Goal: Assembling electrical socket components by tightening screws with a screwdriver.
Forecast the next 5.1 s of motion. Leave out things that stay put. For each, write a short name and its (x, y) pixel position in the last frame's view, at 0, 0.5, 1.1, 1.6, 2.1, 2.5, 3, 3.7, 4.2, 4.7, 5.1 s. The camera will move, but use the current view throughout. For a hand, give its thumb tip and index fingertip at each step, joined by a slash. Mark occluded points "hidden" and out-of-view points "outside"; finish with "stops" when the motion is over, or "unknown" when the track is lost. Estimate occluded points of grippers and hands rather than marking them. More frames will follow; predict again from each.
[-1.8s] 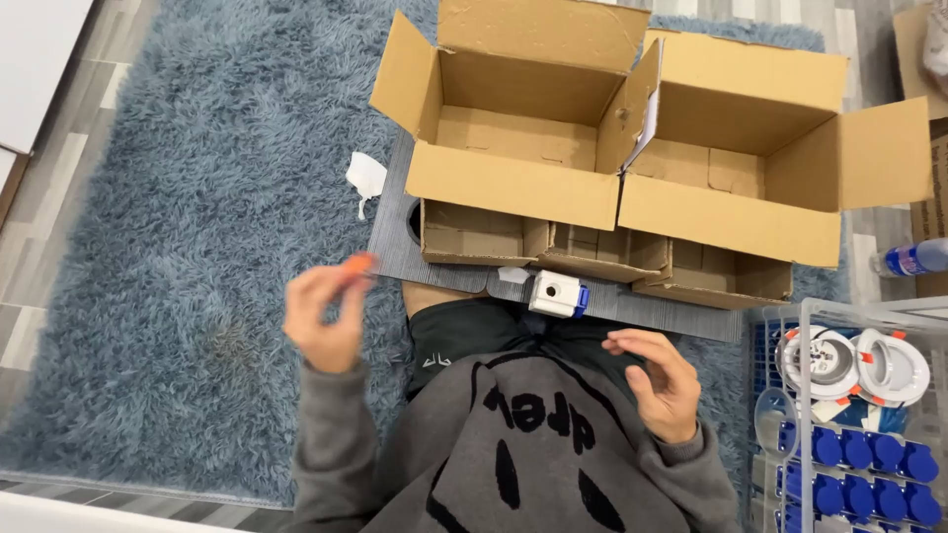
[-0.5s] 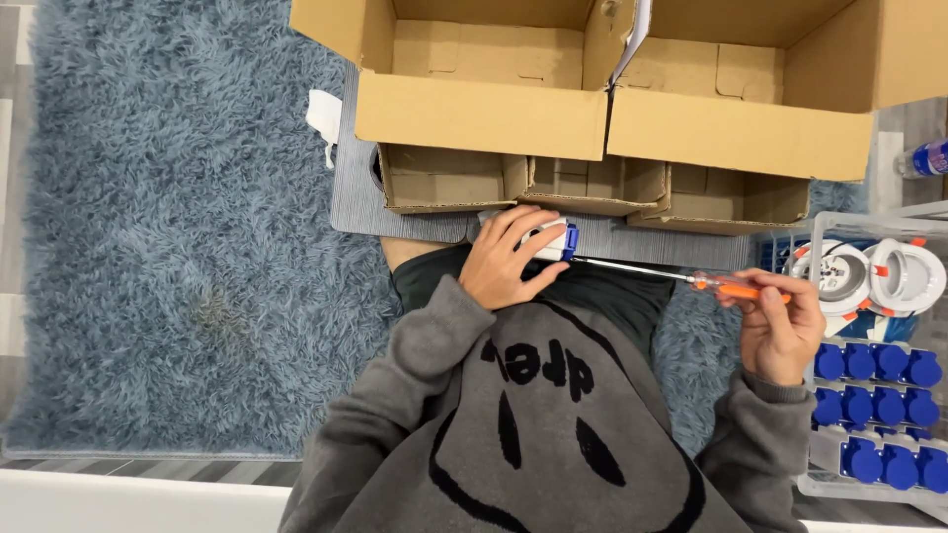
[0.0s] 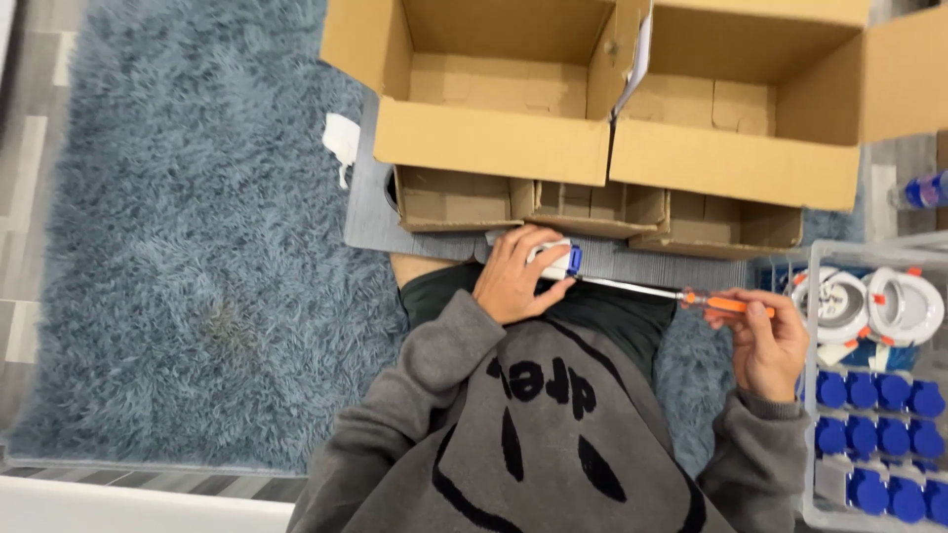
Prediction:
right hand: (755, 307)/(746, 296) (712, 322)/(713, 302) (711, 309)/(707, 298) (713, 303)/(707, 297) (712, 299)/(704, 295) (708, 318)/(711, 293) (707, 321)/(717, 298) (720, 293)/(702, 292) (721, 297)/(707, 294) (726, 296)/(706, 291) (713, 318)/(718, 295)

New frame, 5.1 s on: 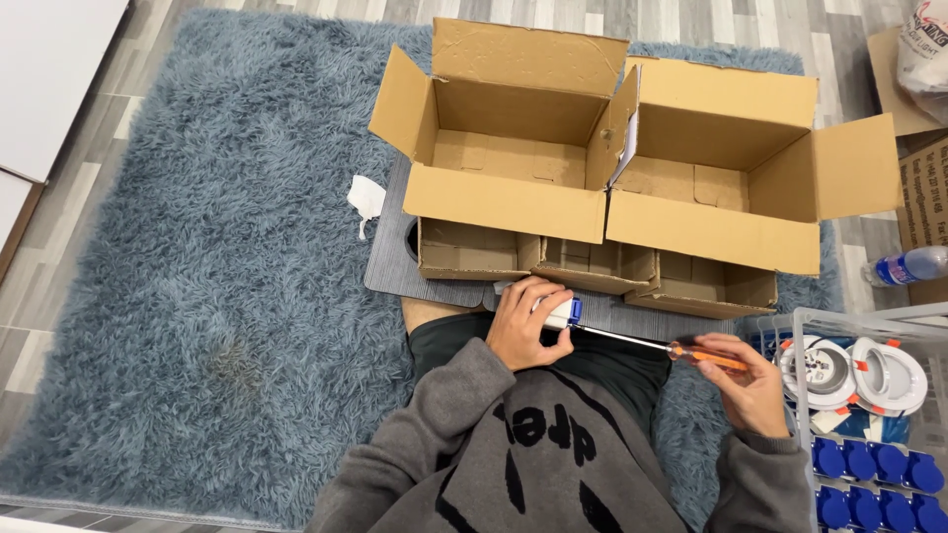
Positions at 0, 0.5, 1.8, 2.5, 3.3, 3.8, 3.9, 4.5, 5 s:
orange-handled screwdriver: (665, 348) (666, 348) (672, 358) (688, 355) (691, 352) (688, 352) (688, 350) (681, 350) (674, 355)
left hand: (564, 328)/(569, 291) (566, 328)/(569, 292) (567, 327)/(579, 306) (509, 272)/(513, 268) (568, 328)/(568, 285) (561, 329)/(576, 296) (561, 330)/(576, 303) (571, 333)/(581, 306) (571, 327)/(579, 308)
right hand: (704, 370)/(707, 348) (703, 371)/(705, 348) (710, 380)/(714, 365) (728, 378)/(732, 363) (750, 377)/(745, 361) (750, 374)/(744, 358) (752, 372)/(746, 357) (739, 369)/(736, 355) (734, 369)/(732, 358)

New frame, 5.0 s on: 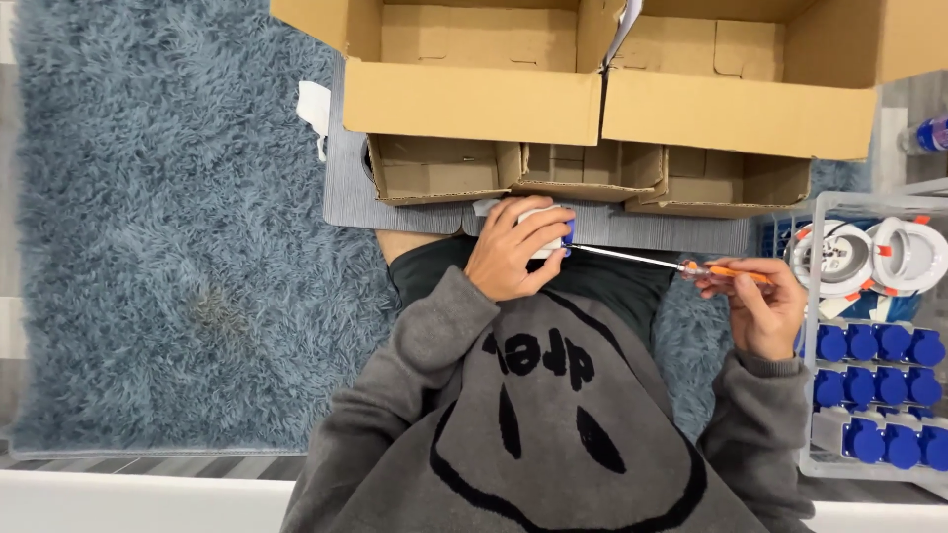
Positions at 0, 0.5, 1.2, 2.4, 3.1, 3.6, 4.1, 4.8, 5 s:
right hand: (743, 279)/(742, 267) (740, 261)/(727, 253) (727, 256)/(697, 252) (717, 257)/(700, 245) (714, 255)/(698, 256) (721, 254)/(699, 250) (709, 277)/(705, 248) (714, 257)/(703, 254) (708, 272)/(714, 251)

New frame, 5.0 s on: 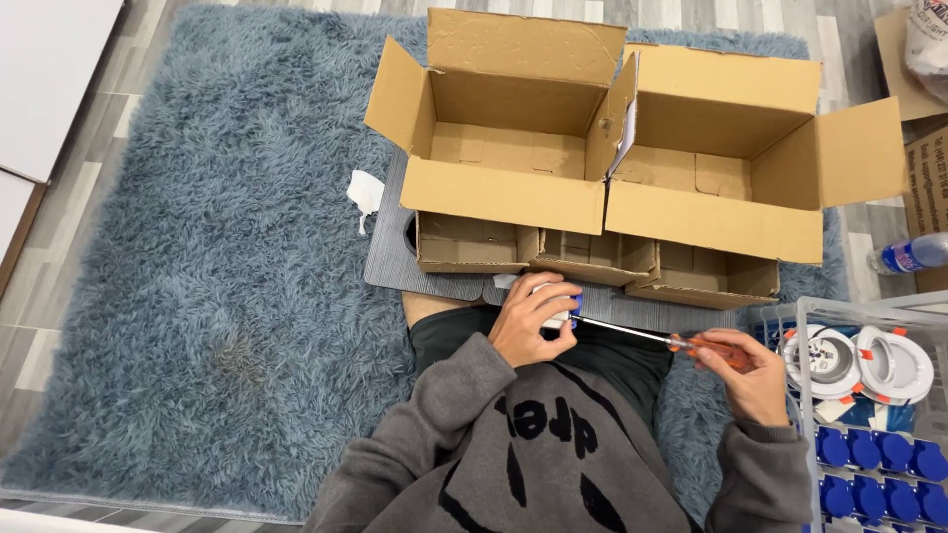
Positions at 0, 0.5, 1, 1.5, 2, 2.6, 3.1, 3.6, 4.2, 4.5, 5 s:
orange-handled screwdriver: (667, 341) (666, 340) (666, 339) (669, 342) (679, 341) (682, 343) (684, 341) (688, 334) (686, 339) stops
left hand: (566, 322)/(574, 307) (565, 321)/(573, 307) (565, 320)/(574, 308) (566, 320)/(574, 308) (575, 317)/(573, 307) (571, 317)/(582, 301) (497, 244)/(489, 240) (570, 329)/(569, 284) (568, 326)/(573, 283) (565, 323)/(578, 300) (576, 326)/(578, 305)
right hand: (704, 356)/(708, 336) (707, 348)/(704, 334) (708, 342)/(703, 332) (706, 349)/(704, 340) (718, 361)/(724, 348) (722, 361)/(727, 349) (726, 360)/(731, 347) (740, 360)/(740, 339) (748, 356)/(742, 342) stops

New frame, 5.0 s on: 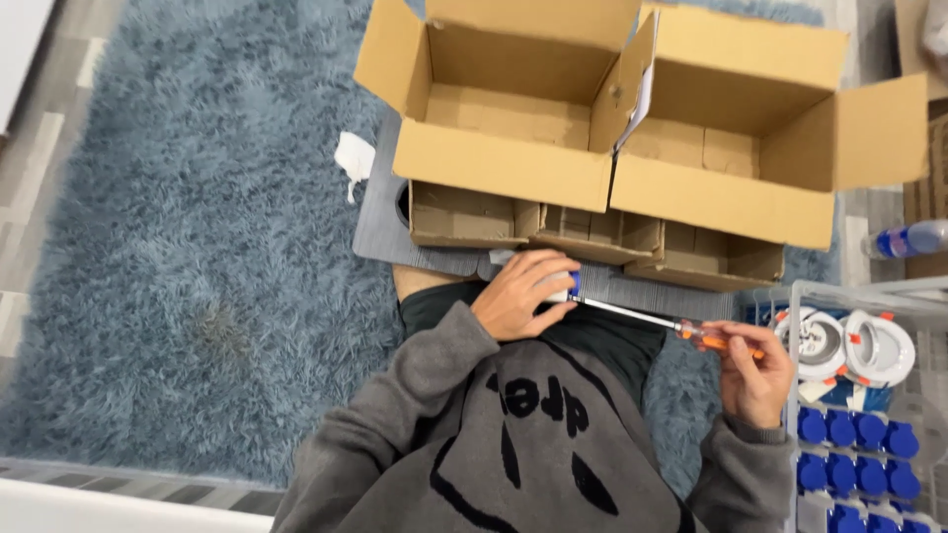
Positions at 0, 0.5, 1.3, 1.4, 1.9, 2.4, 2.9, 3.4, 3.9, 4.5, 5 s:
left hand: (571, 304)/(574, 282) (569, 302)/(574, 284) (568, 301)/(578, 284) (568, 302)/(578, 286) (567, 304)/(578, 289) (568, 303)/(580, 289) (564, 302)/(578, 288) (566, 301)/(579, 288) (571, 300)/(579, 288) (579, 305)/(587, 295) (493, 223)/(488, 223)
right hand: (735, 341)/(733, 329) (736, 338)/(736, 328) (735, 328)/(728, 316) (733, 322)/(712, 319) (707, 345)/(720, 323) (699, 337)/(708, 322) (706, 325)/(708, 316) (713, 323)/(706, 316) (722, 332)/(721, 324) (742, 343)/(745, 333) (747, 343)/(750, 333)

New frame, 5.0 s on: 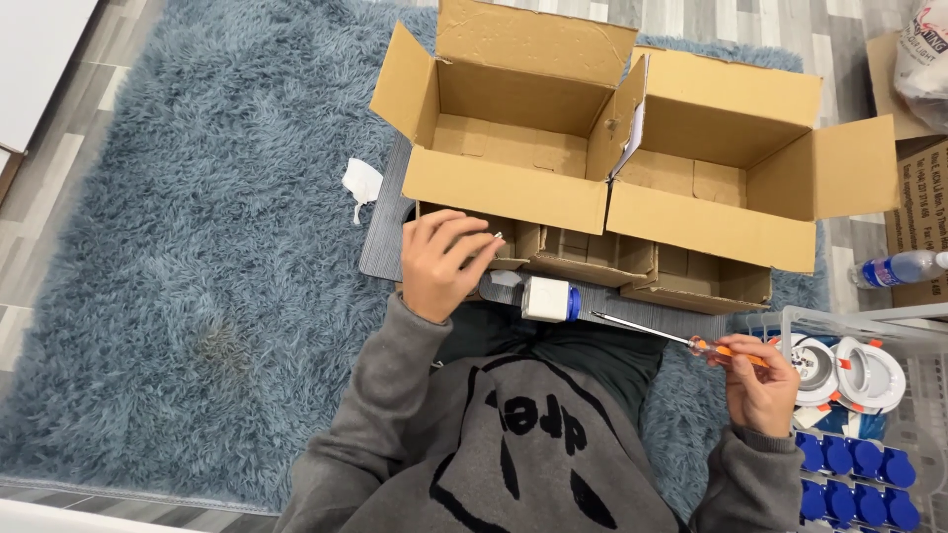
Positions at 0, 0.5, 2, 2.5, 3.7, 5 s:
orange-handled screwdriver: (686, 342) (687, 330) (669, 338) (665, 335) (661, 335) (651, 338)
left hand: (495, 237)/(491, 237) (570, 324)/(571, 280) (568, 316)/(571, 300) (566, 315)/(572, 299) (561, 312)/(571, 298) (558, 313)/(566, 305)
right hand: (736, 359)/(739, 350) (738, 361)/(742, 340) (730, 352)/(726, 339) (725, 351)/(720, 338) (721, 346)/(716, 336) (692, 350)/(691, 338)

